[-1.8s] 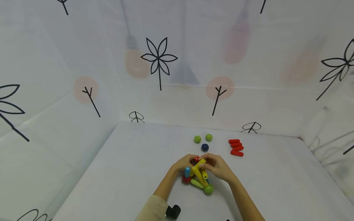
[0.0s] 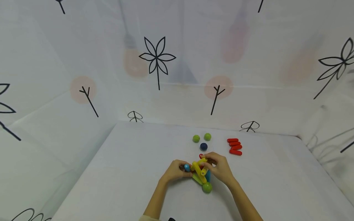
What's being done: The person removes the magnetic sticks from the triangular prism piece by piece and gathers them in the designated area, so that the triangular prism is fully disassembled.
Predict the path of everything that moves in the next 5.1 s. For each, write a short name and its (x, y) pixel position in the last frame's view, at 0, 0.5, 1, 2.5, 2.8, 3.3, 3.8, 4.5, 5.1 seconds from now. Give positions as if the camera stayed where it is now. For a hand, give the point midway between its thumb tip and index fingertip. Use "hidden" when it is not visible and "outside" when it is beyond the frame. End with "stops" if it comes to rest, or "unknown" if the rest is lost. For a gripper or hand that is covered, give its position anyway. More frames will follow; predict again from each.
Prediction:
long yellow magnetic stick: (200, 163) (209, 151) (246, 145) (261, 146) stops
short blue magnetic stick: (187, 168) (188, 168) (187, 168) (187, 168) (187, 168) (186, 170) (186, 172) (183, 181) (183, 182)
left hand: (198, 173) (198, 173) (197, 173) (197, 173) (198, 173) (198, 174) (198, 173) (201, 161) (201, 164)
right hand: (207, 161) (221, 150) (258, 147) (275, 149) (254, 148) (206, 159) (212, 159) (206, 158) (209, 164)

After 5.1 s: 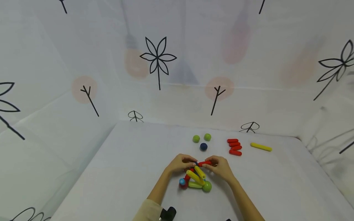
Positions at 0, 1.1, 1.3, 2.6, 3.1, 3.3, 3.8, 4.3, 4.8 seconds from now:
short red magnetic stick: (205, 163) (238, 163) (237, 162) (236, 154) stops
long yellow magnetic stick: (195, 177) (195, 178) (195, 178) (196, 178) (196, 178) (196, 178) (195, 177) (195, 176) (205, 171)
long yellow magnetic stick: (200, 173) (199, 172) (199, 171) (199, 171) (200, 171) (200, 171) (199, 172) (199, 172) (200, 165)
right hand: (209, 165) (246, 164) (246, 164) (246, 155) (239, 156) (220, 166) (205, 178) (203, 176) (210, 170)

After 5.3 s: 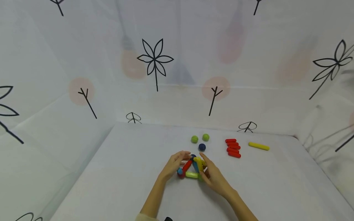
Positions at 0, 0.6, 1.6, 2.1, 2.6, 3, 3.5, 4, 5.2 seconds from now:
magnetic stick-and-ball structure: (191, 169) (190, 167) (183, 157) (181, 159) (181, 159) (181, 160) (181, 159) (182, 159) (184, 163)
long yellow magnetic stick: (200, 167) (208, 165) (205, 167) (206, 169) (217, 163) (253, 155) (258, 152) stops
long yellow magnetic stick: (199, 161) (200, 158) (195, 152) (192, 153) (192, 154) (192, 155) (193, 155) (192, 155) (194, 162)
short blue magnetic stick: (180, 171) (177, 168) (168, 153) (165, 158) (165, 158) (165, 158) (165, 158) (165, 158) (168, 154)
green magnetic ball: (200, 177) (200, 174) (191, 167) (191, 168) (191, 168) (190, 169) (190, 170) (190, 170) (189, 175)
left hand: (194, 154) (190, 170) (198, 168) (199, 169) (198, 170) (198, 170) (198, 170) (198, 171) (197, 177)
right hand: (205, 164) (211, 165) (210, 168) (212, 170) (223, 164) (259, 156) (268, 154) (273, 150) (199, 165)

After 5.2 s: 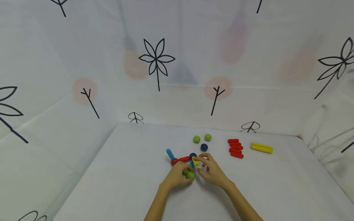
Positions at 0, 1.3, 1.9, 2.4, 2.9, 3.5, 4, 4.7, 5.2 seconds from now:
magnetic stick-and-ball structure: (185, 163) (176, 164) (176, 164) (176, 160) stops
long yellow magnetic stick: (195, 162) (202, 169) (203, 168) (202, 166) (203, 165) (245, 158) (261, 159) (261, 154) (262, 153)
short blue magnetic stick: (170, 154) (172, 147) (173, 146) (177, 142) (178, 143) stops
green magnetic ball: (190, 175) hidden (166, 175) (165, 168) stops
left hand: (198, 177) (194, 167) stops
right hand: (201, 165) (207, 171) (210, 169) (209, 167) (211, 165) (254, 160) (270, 160) (273, 157) (278, 156)

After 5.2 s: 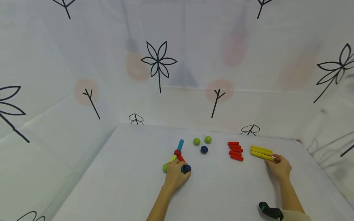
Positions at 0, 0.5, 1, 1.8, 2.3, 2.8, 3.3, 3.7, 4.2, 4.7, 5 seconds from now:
magnetic stick-and-ball structure: (178, 160) (181, 164) (185, 170) (183, 165) (181, 163) stops
short blue magnetic stick: (180, 144) (189, 151) (196, 159) (201, 167) (200, 169) (201, 167) (221, 166) (241, 168) (243, 167) (240, 163) (240, 161)
green magnetic ball: (166, 168) (167, 168) (169, 167) (178, 154) (182, 153) stops
left hand: (194, 169) (195, 176) (193, 177) (190, 168) (193, 170) (196, 170) stops
right hand: (277, 159) (271, 155) (221, 154) (207, 169) (205, 170) (206, 168) (227, 167) (248, 168) (252, 168) (250, 166) (250, 164)

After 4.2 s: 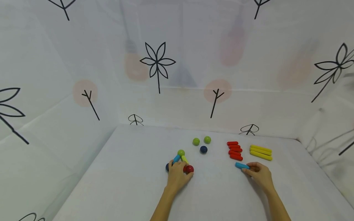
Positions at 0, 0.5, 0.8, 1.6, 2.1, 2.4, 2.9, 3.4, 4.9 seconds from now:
magnetic stick-and-ball structure: (180, 162) (180, 162) (180, 163) (181, 162) (188, 168) (188, 168) (188, 165) (189, 165) (185, 170)
short blue magnetic stick: (242, 166) (239, 162) (239, 161) (235, 160) stops
green magnetic ball: (181, 153) (181, 153) (181, 153) (183, 153) (197, 164) (197, 164) (200, 169) (200, 170) (202, 160)
right hand: (251, 168) (249, 165) (250, 163) (245, 162) (215, 162) (204, 165) (203, 168) (202, 170) (207, 159)

